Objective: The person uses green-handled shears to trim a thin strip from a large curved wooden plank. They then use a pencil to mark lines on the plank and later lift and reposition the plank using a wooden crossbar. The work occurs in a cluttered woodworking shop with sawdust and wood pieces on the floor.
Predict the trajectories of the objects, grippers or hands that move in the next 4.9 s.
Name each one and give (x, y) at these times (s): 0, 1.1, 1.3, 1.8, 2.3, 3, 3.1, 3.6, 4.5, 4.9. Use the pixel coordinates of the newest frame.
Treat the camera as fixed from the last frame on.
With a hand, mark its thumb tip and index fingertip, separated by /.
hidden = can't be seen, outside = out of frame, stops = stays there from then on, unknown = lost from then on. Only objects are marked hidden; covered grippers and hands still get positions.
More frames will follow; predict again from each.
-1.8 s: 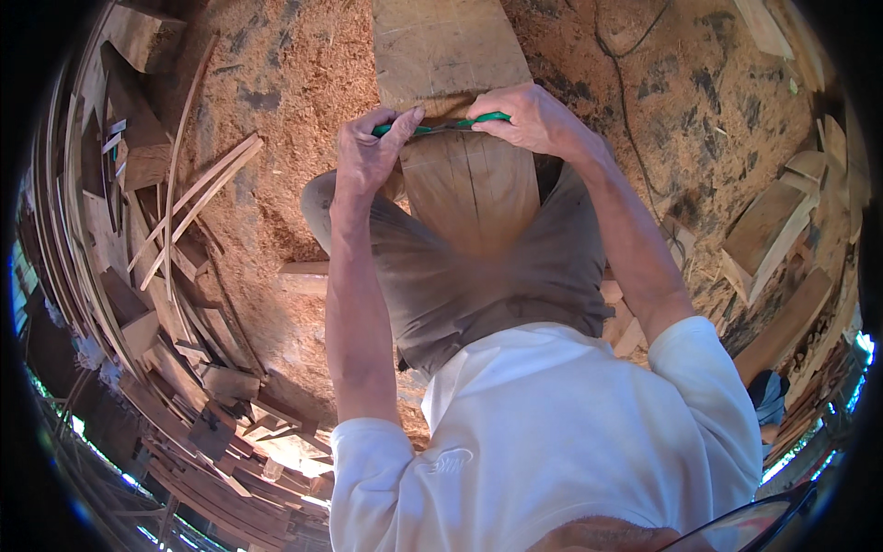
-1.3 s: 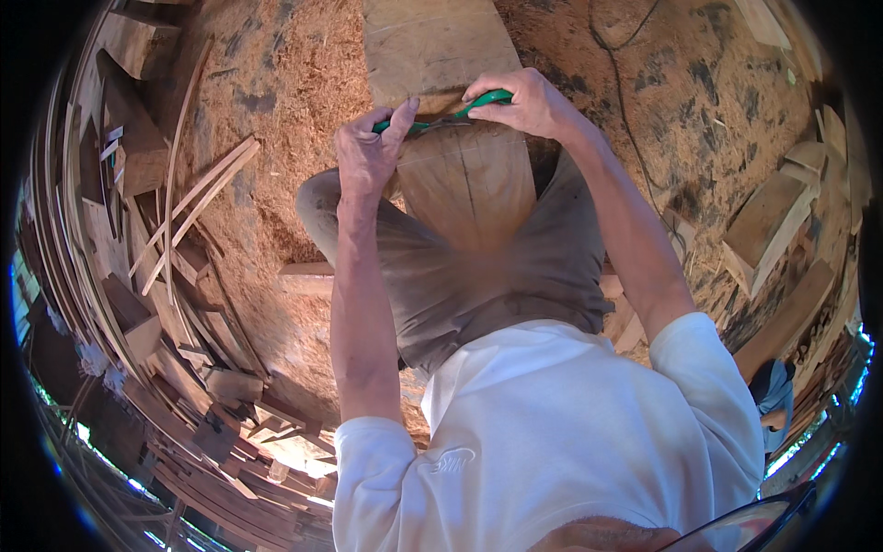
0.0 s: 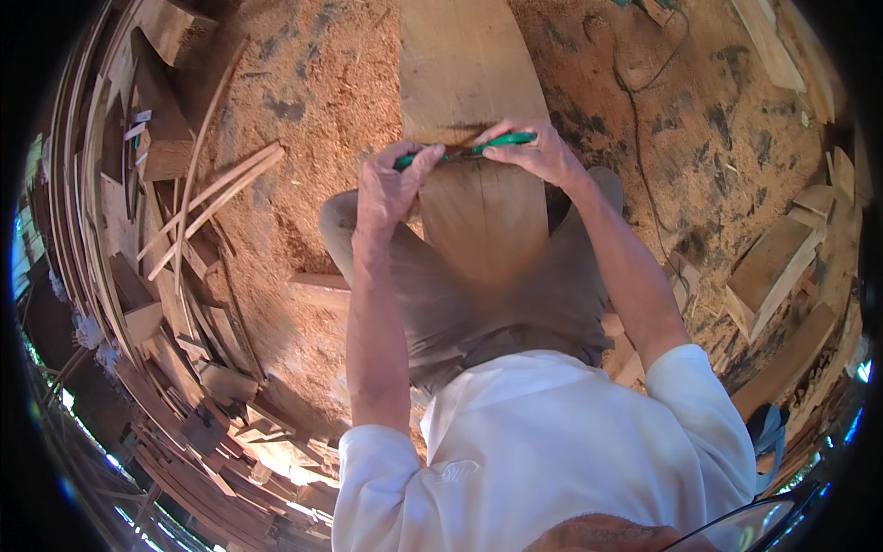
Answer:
green-handled shears: (459, 152) (449, 153) (449, 151) (449, 155) (456, 161) (448, 154) (440, 164) (320, 161) (336, 353) (435, 393)
left hand: (439, 150)/(426, 154) (417, 140)/(412, 155) (414, 135)/(411, 153) (414, 139)/(409, 156) (427, 150)/(420, 163) (424, 167)/(413, 153) (432, 178)/(417, 160) (324, 163)/(330, 158) (339, 319)/(349, 343) (424, 367)/(442, 385)
right hand: (486, 154)/(481, 144) (474, 148)/(470, 140) (472, 147)/(469, 138) (474, 152)/(469, 136) (462, 171)/(459, 148) (465, 159)/(448, 151) (474, 170)/(454, 161) (389, 188)/(373, 179) (702, 205)/(693, 209) (716, 205)/(702, 183)

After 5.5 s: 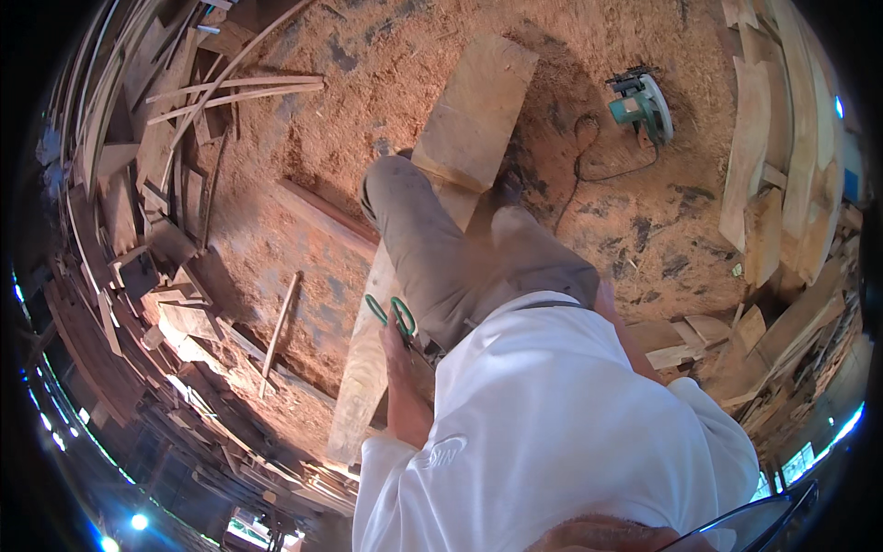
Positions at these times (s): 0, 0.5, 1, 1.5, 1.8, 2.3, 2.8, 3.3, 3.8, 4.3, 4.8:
green-handled shears: (402, 330) (415, 333) (401, 269) (401, 257) stops
yellow and black pencil: hidden hidden hidden (473, 201) (449, 186) (444, 189) (438, 188) (452, 169) (460, 143) (456, 149) (442, 177)
left hand: (392, 309)/(402, 320) (408, 313)/(416, 325) (406, 255)/(385, 240) (415, 231)/(386, 221) stops
right hand: (592, 290)/(589, 276) (609, 300)/(608, 287) (616, 260)/(620, 255) (451, 201)/(452, 198) (430, 183)/(430, 179) (428, 179)/(431, 178) (425, 176)/(428, 174) (434, 153)/(437, 151) (436, 136)/(439, 139) (431, 146)/(434, 146) (425, 166)/(425, 164)

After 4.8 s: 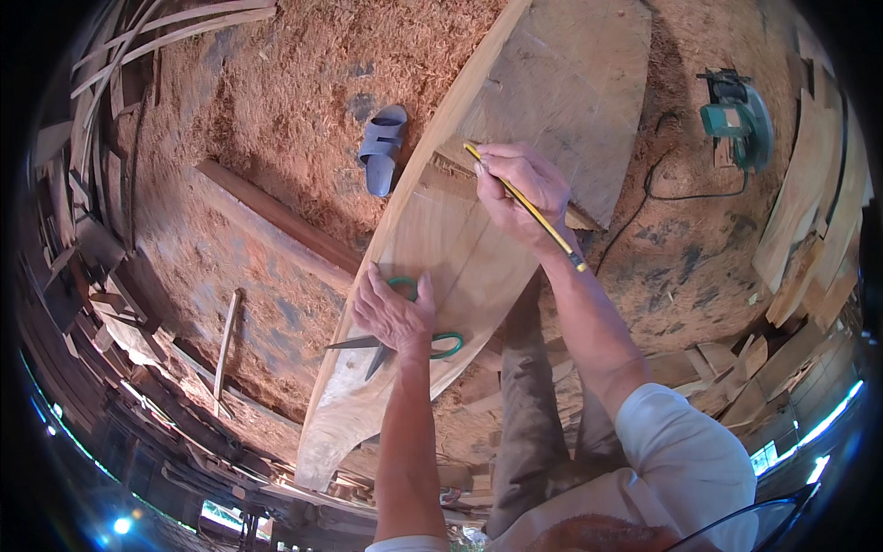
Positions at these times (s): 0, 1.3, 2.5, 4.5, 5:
yellow and black pencil: (526, 206) (504, 210) (498, 212) (512, 217) (516, 216)
right hand: (479, 169)/(486, 167) (472, 170)/(473, 168) (463, 185)/(466, 182) (470, 198)/(478, 198) (472, 201)/(480, 201)

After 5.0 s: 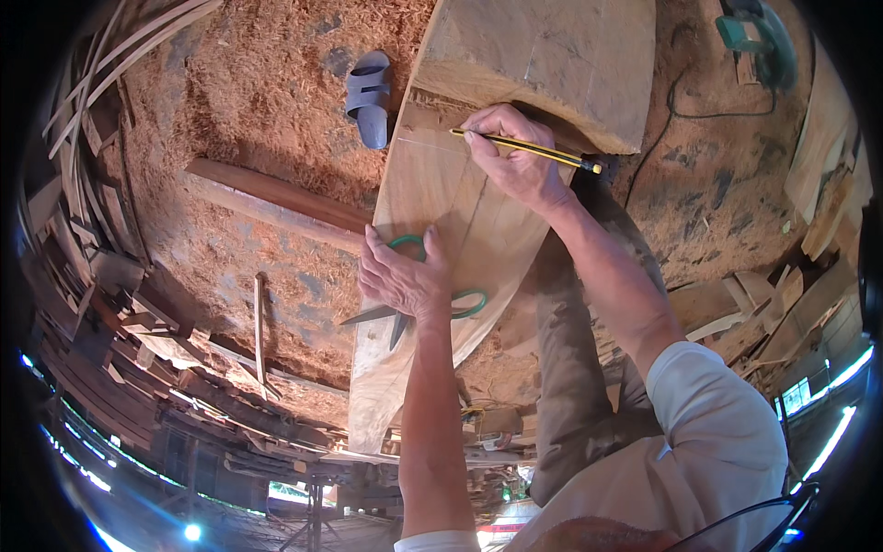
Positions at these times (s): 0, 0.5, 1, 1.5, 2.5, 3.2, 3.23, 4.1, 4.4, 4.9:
yellow and black pencil: (527, 148) (530, 145) (536, 144) (534, 143) (527, 140) (521, 144) (522, 144) (510, 141) (519, 140) (525, 142)
right hand: (471, 137)/(480, 135) (473, 142)/(482, 138) (481, 149)/(488, 145) (482, 152)/(494, 150) (473, 144)/(478, 141) (467, 140)/(466, 133) (468, 141)/(466, 134) (459, 132)/(458, 116) (463, 136)/(464, 130) (470, 142)/(473, 140)

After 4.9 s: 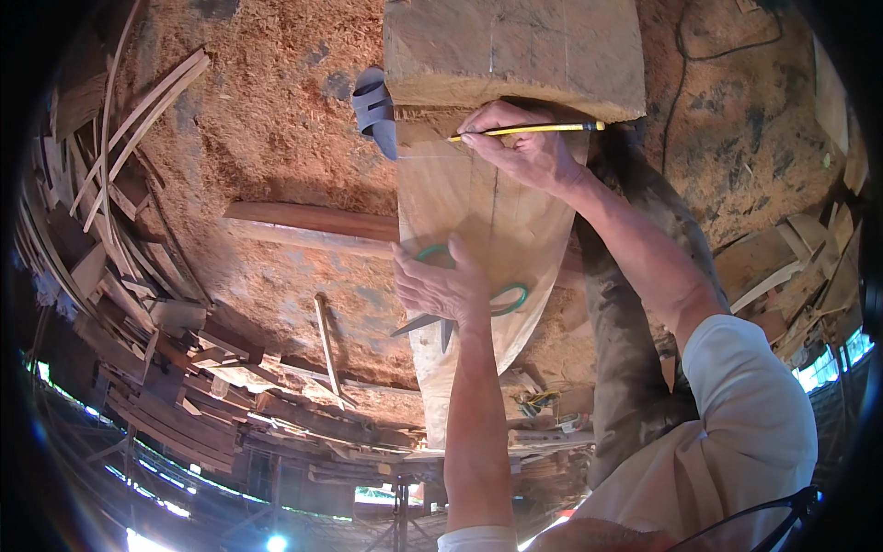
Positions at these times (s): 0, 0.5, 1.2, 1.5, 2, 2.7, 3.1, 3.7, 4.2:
yellow and black pencil: (526, 130) (532, 130) (593, 199) (578, 212) (566, 221) (580, 212) (587, 207) (595, 194) (596, 197)
left hand: (453, 233)/(394, 248) (449, 232)/(393, 249) (439, 233)/(388, 250) (434, 233)/(386, 251) (428, 238)/(382, 255) (425, 234)/(380, 254) stops
right hand: (471, 144)/(473, 140) (480, 150)/(485, 148) (543, 188)/(544, 182) (539, 177)/(550, 179) (531, 178)/(545, 180) (547, 170)/(560, 174) (558, 166)/(569, 169) (571, 148)/(582, 153) (572, 151)/(580, 154)

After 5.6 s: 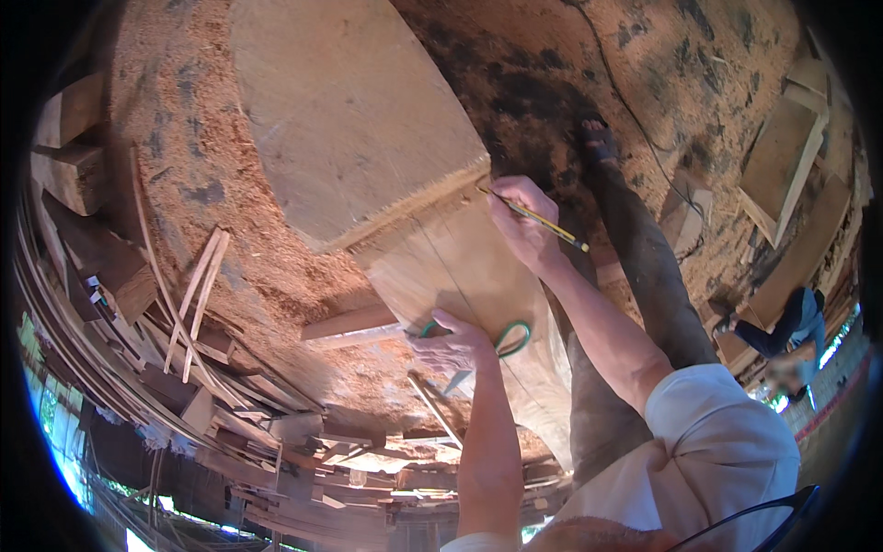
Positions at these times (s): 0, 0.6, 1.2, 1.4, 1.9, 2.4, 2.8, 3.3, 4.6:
yellow and black pencil: (534, 217) (539, 222) (544, 222) (545, 221) (538, 219) (531, 217) (533, 218) (535, 220) (514, 259)
right hand: (492, 198)/(499, 194) (493, 194)/(502, 190) (495, 188)/(506, 187) (494, 188)/(504, 189) (491, 187)/(501, 187) (487, 194)/(496, 192) (487, 195)/(497, 194) (487, 199)/(497, 199) (470, 237)/(479, 236)

